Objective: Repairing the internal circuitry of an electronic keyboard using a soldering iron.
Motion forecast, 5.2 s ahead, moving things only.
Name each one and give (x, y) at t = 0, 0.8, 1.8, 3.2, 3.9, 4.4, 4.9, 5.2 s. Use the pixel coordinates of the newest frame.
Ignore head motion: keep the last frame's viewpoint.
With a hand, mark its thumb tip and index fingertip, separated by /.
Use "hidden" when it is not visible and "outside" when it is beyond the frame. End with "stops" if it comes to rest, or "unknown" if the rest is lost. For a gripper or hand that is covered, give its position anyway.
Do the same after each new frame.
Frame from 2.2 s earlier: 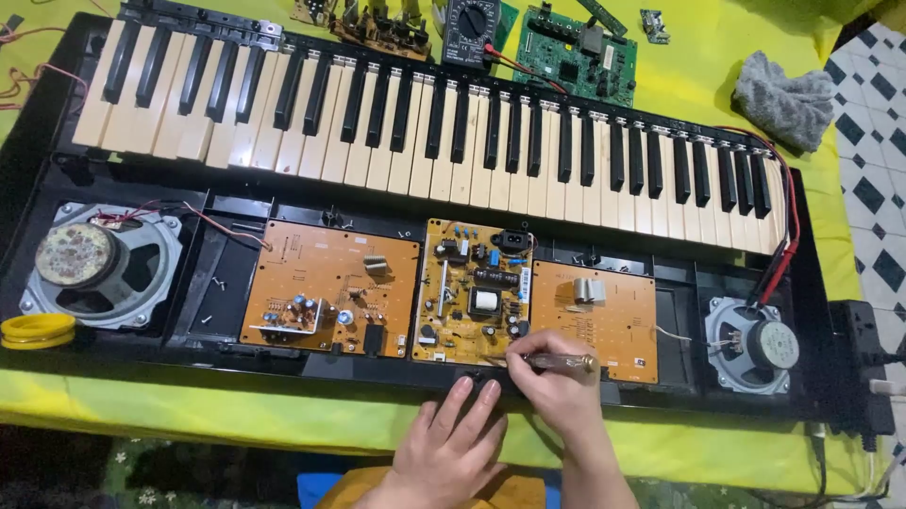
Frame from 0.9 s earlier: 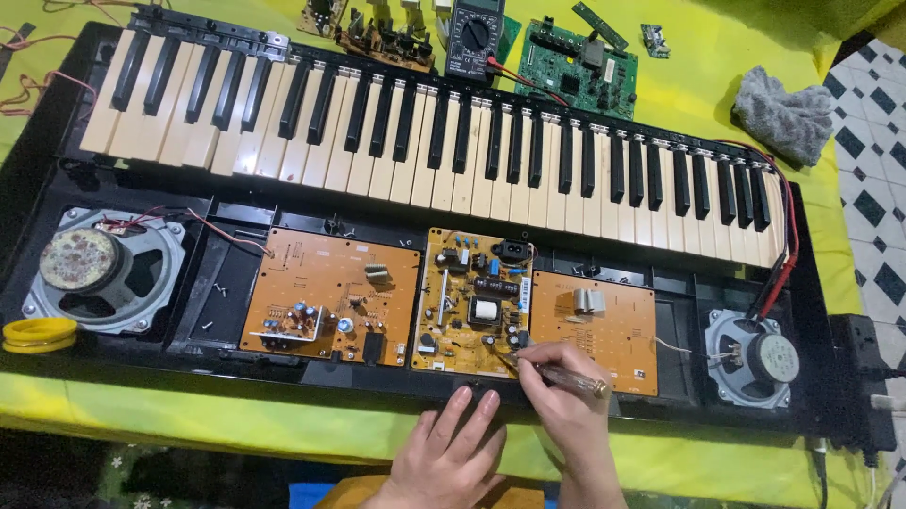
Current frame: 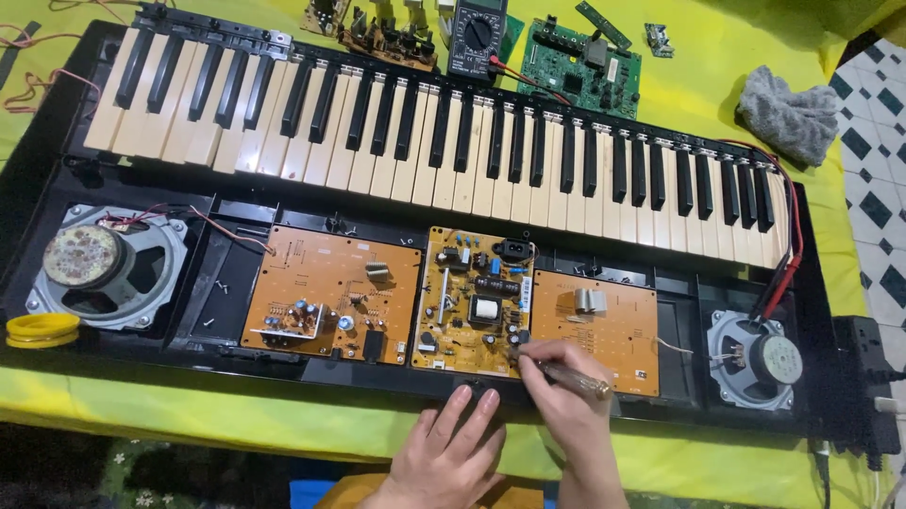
clear-handled tester screwdriver: (558, 372) (561, 387) (551, 382) (558, 347) (561, 346) (562, 353) (489, 334) (499, 320)
right hand: (519, 361)/(524, 354) (525, 376)/(525, 369) (521, 376)/(518, 367) (516, 342)/(521, 325) (520, 333)/(521, 334) (517, 341)/(519, 334) (464, 347)/(461, 332) (471, 340)/(471, 327)

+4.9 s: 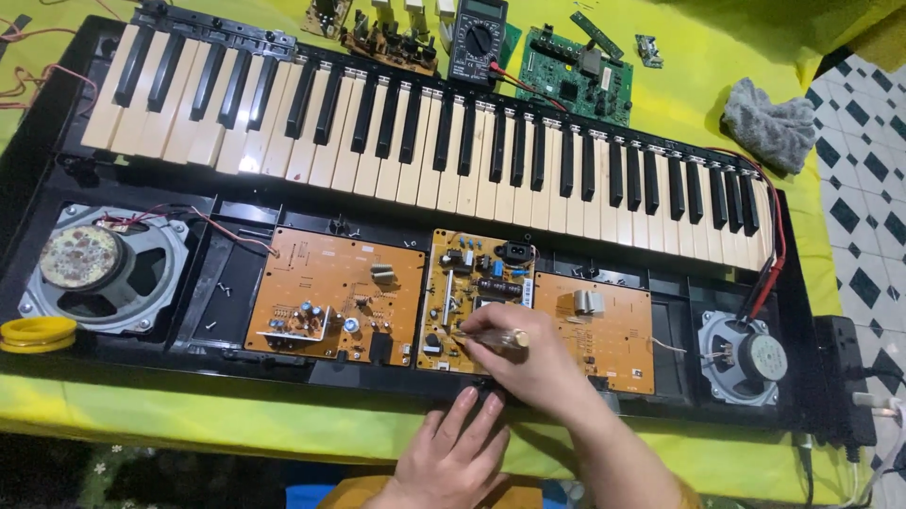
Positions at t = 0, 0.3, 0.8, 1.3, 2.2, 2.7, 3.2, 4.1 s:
clear-handled tester screwdriver: (491, 336) (501, 322) (500, 313) (485, 332) (503, 322) (511, 325) (491, 348) (481, 349)
right hand: (467, 349)/(464, 334) (473, 342)/(473, 330) (468, 324)/(475, 309) (459, 336)/(465, 328) (471, 325)/(474, 317) (484, 334)/(481, 320) (459, 360)/(455, 348) (449, 352)/(452, 340)

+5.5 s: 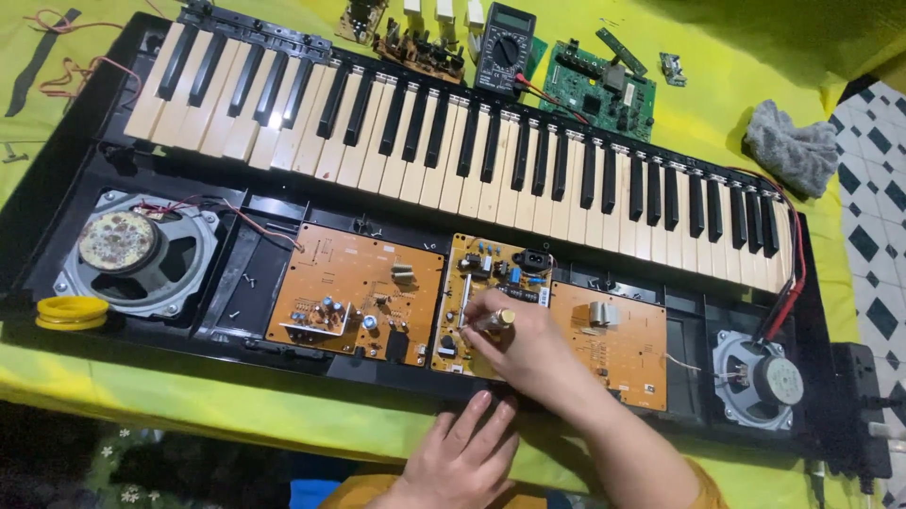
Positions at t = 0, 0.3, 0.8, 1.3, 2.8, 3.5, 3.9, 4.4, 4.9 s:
clear-handled tester screwdriver: (487, 324) (480, 302) (479, 292) (478, 301) (491, 268) (498, 246) (497, 249) (498, 265) (514, 256)
right hand: (466, 340)/(464, 323) (461, 319)/(456, 303) (459, 311)/(453, 294) (459, 315)/(450, 297) (467, 276)/(466, 261) (476, 267)/(474, 237) (483, 271)/(478, 251) (485, 283)/(480, 266) (500, 275)/(498, 264)

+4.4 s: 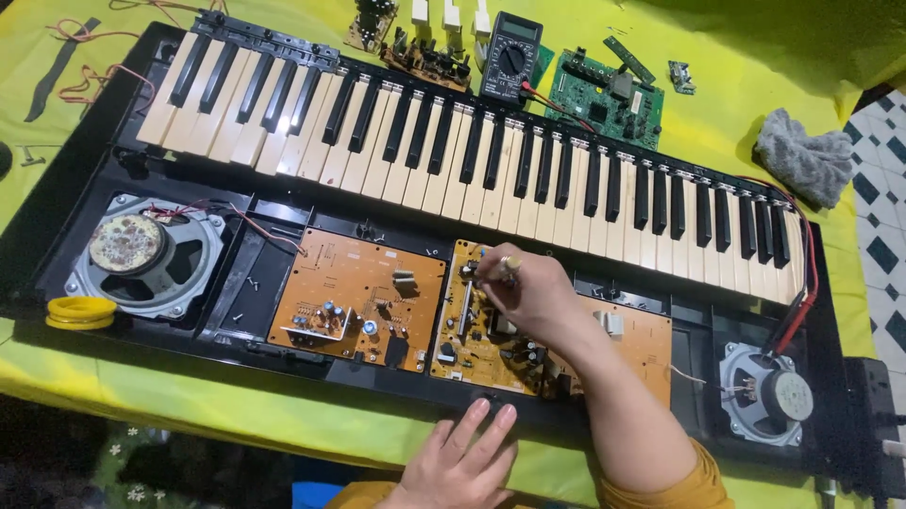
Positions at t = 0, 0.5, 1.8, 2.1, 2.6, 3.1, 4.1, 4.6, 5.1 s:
clear-handled tester screwdriver: (497, 273) (514, 264) (499, 285) (500, 282) (508, 282) (506, 286) (502, 283) (499, 288) (510, 279)
right hand: (483, 290)/(478, 273) (499, 283)/(496, 272) (480, 303)/(474, 287) (483, 299)/(479, 287) (493, 301)/(488, 293) (498, 302)/(486, 297) (483, 302)/(486, 295) (479, 303)/(483, 297) (491, 301)/(486, 280)

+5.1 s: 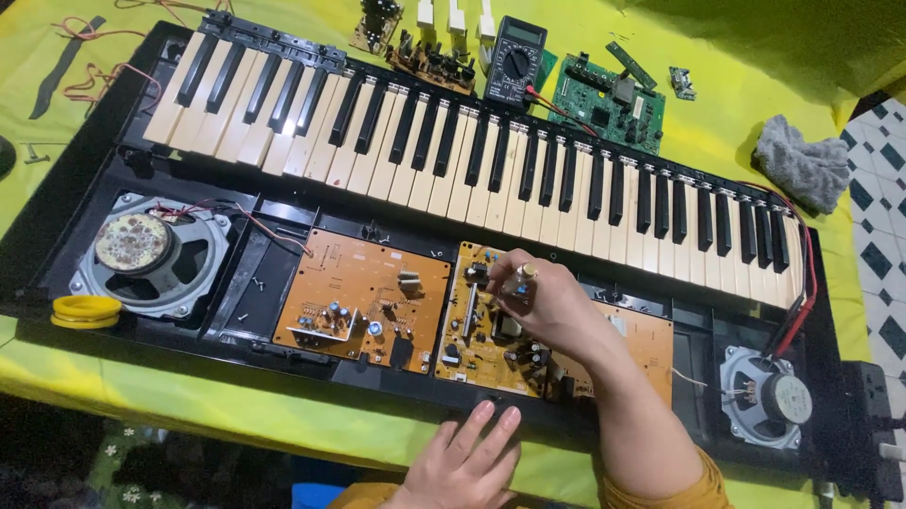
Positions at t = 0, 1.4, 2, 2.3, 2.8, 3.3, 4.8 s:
clear-handled tester screwdriver: (515, 281) (476, 331) (481, 328) (486, 327) (491, 319) (489, 336) (499, 351)
right hand: (495, 303)/(491, 282) (470, 358)/(469, 344) (465, 357)/(467, 342) (470, 354)/(475, 345) (475, 341)/(477, 335) (477, 359)/(472, 350) (471, 368)/(480, 366)

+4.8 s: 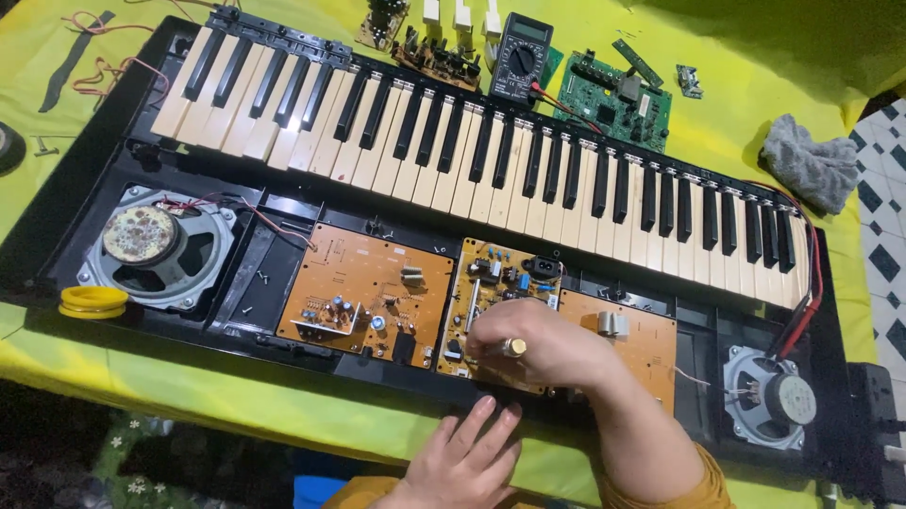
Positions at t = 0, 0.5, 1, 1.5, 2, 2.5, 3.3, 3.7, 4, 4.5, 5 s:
clear-handled tester screwdriver: (501, 348) (497, 340) (496, 339) (487, 333) (487, 329) (485, 326) (482, 356) (485, 359) (483, 358) (491, 339) (464, 347)
right hand: (473, 365)/(481, 362) (487, 353)/(485, 355) (492, 356)/(485, 356) (470, 354)/(471, 350) (466, 351)/(474, 344) (462, 346)/(470, 337) (455, 363)/(460, 366) (465, 362)/(463, 367) (461, 364)/(468, 369) (461, 351)/(471, 354) (438, 357)/(448, 355)

